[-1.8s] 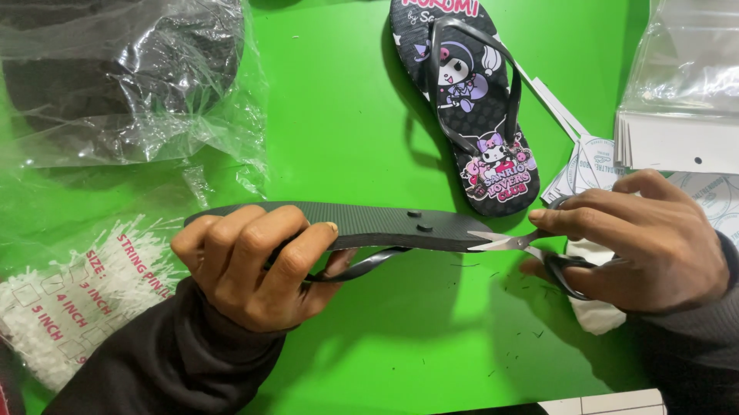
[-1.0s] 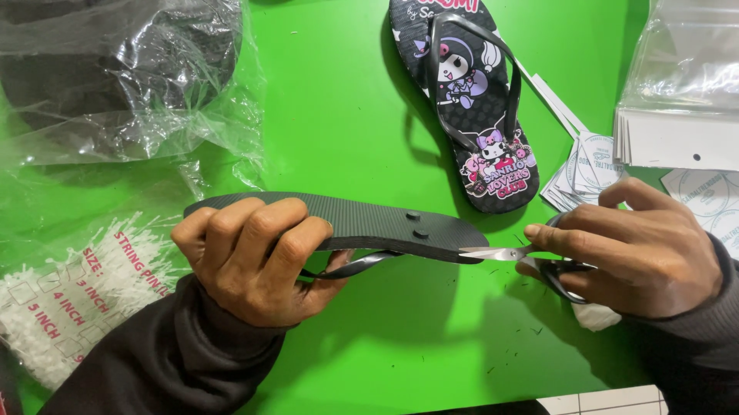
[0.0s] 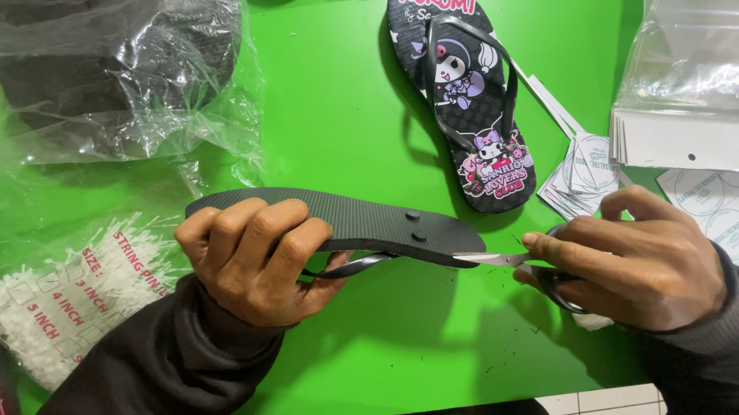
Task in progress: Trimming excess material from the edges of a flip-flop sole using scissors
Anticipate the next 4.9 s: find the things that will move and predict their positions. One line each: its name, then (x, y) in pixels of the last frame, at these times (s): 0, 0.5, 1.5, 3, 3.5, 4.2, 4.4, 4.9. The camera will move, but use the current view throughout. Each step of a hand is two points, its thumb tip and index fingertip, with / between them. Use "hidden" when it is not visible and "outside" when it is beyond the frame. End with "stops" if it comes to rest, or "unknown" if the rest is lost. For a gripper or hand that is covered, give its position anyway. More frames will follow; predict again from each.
black Kuromi flip-flop: (341, 224) (339, 225) (339, 229) (338, 231) (338, 232) (339, 236) (344, 252) (345, 239)
black-handled scissors: (520, 261) (515, 267) (513, 270) (505, 272) (500, 269) (496, 270) (497, 260) (517, 244)
left hand: (342, 252)/(320, 227) (344, 264)/(324, 240) (344, 268)/(326, 243) (350, 275)/(334, 248) (351, 277)/(335, 248) (353, 277)/(337, 252) (353, 267)/(331, 239) (346, 252)/(339, 213)
right hand: (531, 274)/(532, 240) (533, 280)/(529, 245) (515, 289)/(526, 254) (502, 289)/(518, 253) (501, 281)/(517, 252) (495, 284)/(512, 254) (489, 275)/(510, 249) (507, 251)/(528, 217)

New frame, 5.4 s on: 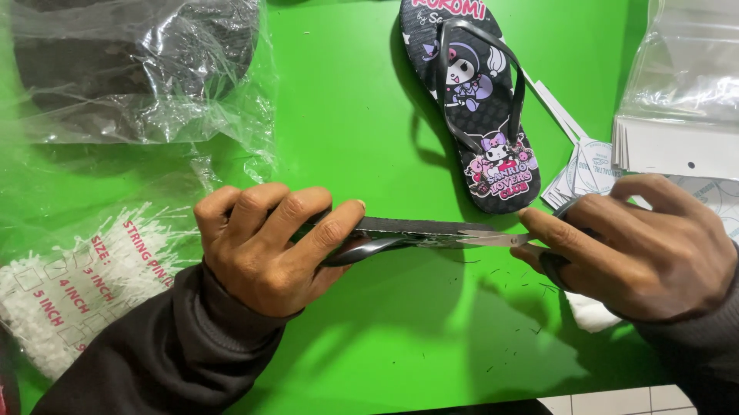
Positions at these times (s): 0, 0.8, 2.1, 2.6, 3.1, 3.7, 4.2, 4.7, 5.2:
black Kuromi flip-flop: (363, 228) (364, 232) (359, 235) (361, 234) (362, 234) (379, 236) (388, 232) (394, 238) (394, 237)
black-handled scissors: (524, 240) (517, 241) (503, 236) (501, 239) (502, 238) (538, 227) stops
left hand: (363, 232)/(355, 211) (364, 231)/(354, 212) (360, 231)/(349, 215) (362, 231)/(351, 215) (357, 228)/(352, 215) (368, 240)/(334, 220) (363, 236)/(332, 221) (373, 241)/(339, 226) (372, 240)/(340, 224)
right hand: (517, 246)/(528, 214) (511, 255)/(528, 216) (500, 243)/(518, 213) (516, 235)/(516, 213) (513, 238)/(518, 214) (513, 262)/(523, 217) (509, 232)/(526, 203) (509, 234)/(533, 210) (506, 238)/(536, 216)

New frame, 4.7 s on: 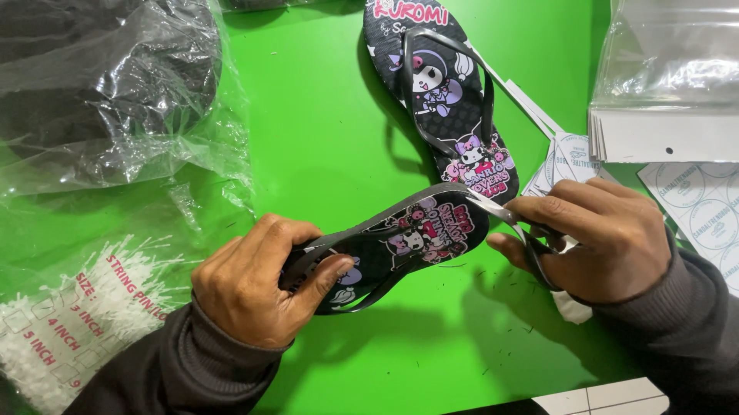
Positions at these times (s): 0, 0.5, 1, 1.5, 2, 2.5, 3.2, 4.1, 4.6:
black Kuromi flip-flop: (369, 251) (369, 251) (369, 251) (371, 252) (370, 253) (370, 253) (379, 246) (391, 272) (390, 242)
black-handled scissors: (516, 224) (516, 224) (514, 226) (516, 224) (514, 226) (511, 228) (520, 228) (522, 217) (564, 183)
left hand: (348, 257)/(314, 244) (346, 256)/(316, 242) (346, 257)/(313, 241) (346, 256)/(316, 245) (346, 257)/(316, 243) (346, 259)/(315, 245) (332, 251)/(312, 236) (360, 271)/(354, 245) (338, 263)/(319, 212)
right hand: (489, 236)/(510, 210) (487, 240)/(514, 215) (490, 258)/(508, 227) (485, 240)/(512, 212) (485, 254)/(511, 218) (489, 276)/(500, 221) (491, 268)/(494, 220) (492, 252)/(493, 234) (528, 209)/(530, 217)

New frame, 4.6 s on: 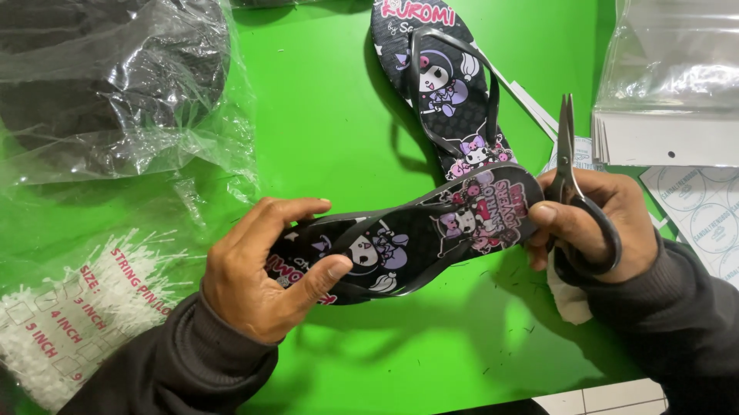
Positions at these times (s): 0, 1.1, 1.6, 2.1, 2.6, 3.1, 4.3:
black Kuromi flip-flop: (395, 240) (402, 213) (393, 302) (397, 322) (414, 309) (415, 313) (404, 315)
black-handled scissors: (568, 184) (585, 172) (568, 204) (488, 296) (486, 303) (482, 303) (470, 306)
left hand: (344, 259)/(325, 209) (303, 227)/(303, 239) (307, 233)/(323, 269) (341, 241)/(317, 284) (383, 303)/(373, 236) (379, 297)/(378, 256) (402, 305)/(372, 237)
right hand: (532, 209)/(533, 218) (547, 190)/(557, 213) (524, 230)/(517, 192) (463, 331)/(449, 270) (457, 310)/(456, 281) (455, 310)/(453, 285) (466, 350)/(463, 276)

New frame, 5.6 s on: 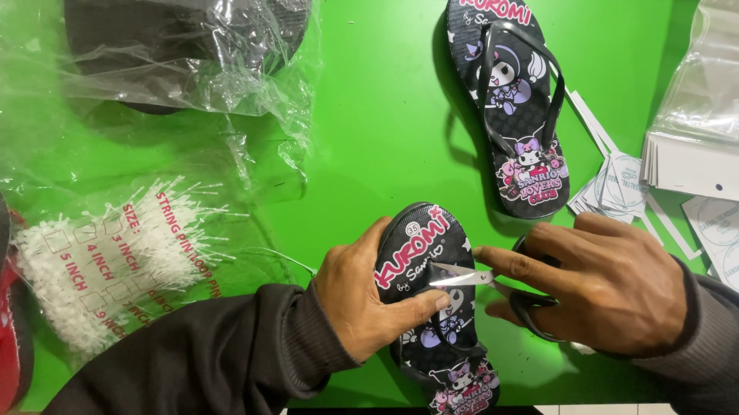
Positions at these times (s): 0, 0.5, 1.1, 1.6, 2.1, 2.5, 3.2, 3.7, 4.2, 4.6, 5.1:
right hand: (489, 304)/(481, 252) (499, 288)/(490, 254) (483, 311)/(485, 255) (518, 282)/(496, 255) (476, 312)/(484, 256) (484, 297)/(491, 256) (483, 296)/(497, 265) (478, 313)/(491, 259) (492, 313)/(501, 257) (495, 322)/(495, 260) (498, 291)/(500, 259)

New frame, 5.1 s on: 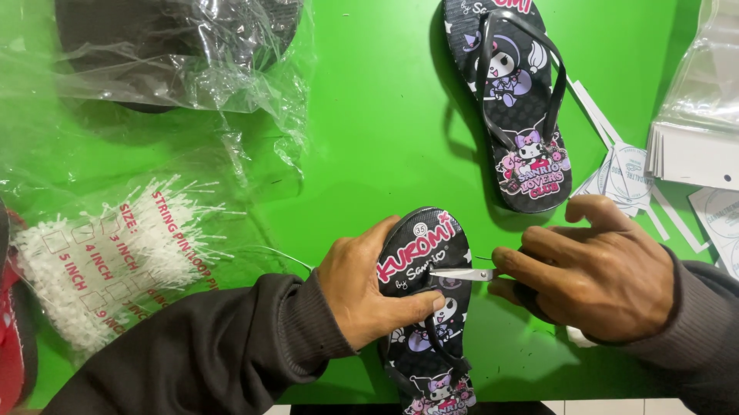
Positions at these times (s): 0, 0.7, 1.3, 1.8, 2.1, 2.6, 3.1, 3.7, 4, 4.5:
black Kuromi flip-flop: (426, 315) (424, 302) (425, 286) (422, 287) (409, 282) (422, 296) (434, 293) (410, 296) (415, 296) (466, 313)
black-handled scissors: (494, 276) (490, 259) (503, 237) (499, 244) (513, 264) (479, 276) (484, 257) (493, 254) (493, 256) (531, 259)
left hand: (441, 298)/(420, 235) (446, 281)/(403, 234) (427, 271)/(421, 188) (416, 250)/(417, 219) (402, 232)/(400, 219) (423, 251)/(406, 229) (413, 253)/(420, 185) (397, 239)/(413, 191) (400, 239)/(412, 188) (427, 288)/(439, 197)
right hand: (497, 286)/(499, 253) (479, 276)/(495, 248) (478, 260)/(493, 224) (480, 277)/(500, 228) (471, 286)/(503, 251) (446, 289)/(459, 249) (450, 273)/(464, 240) (458, 269)/(477, 231) (458, 282)/(472, 237) (496, 290)/(480, 234)

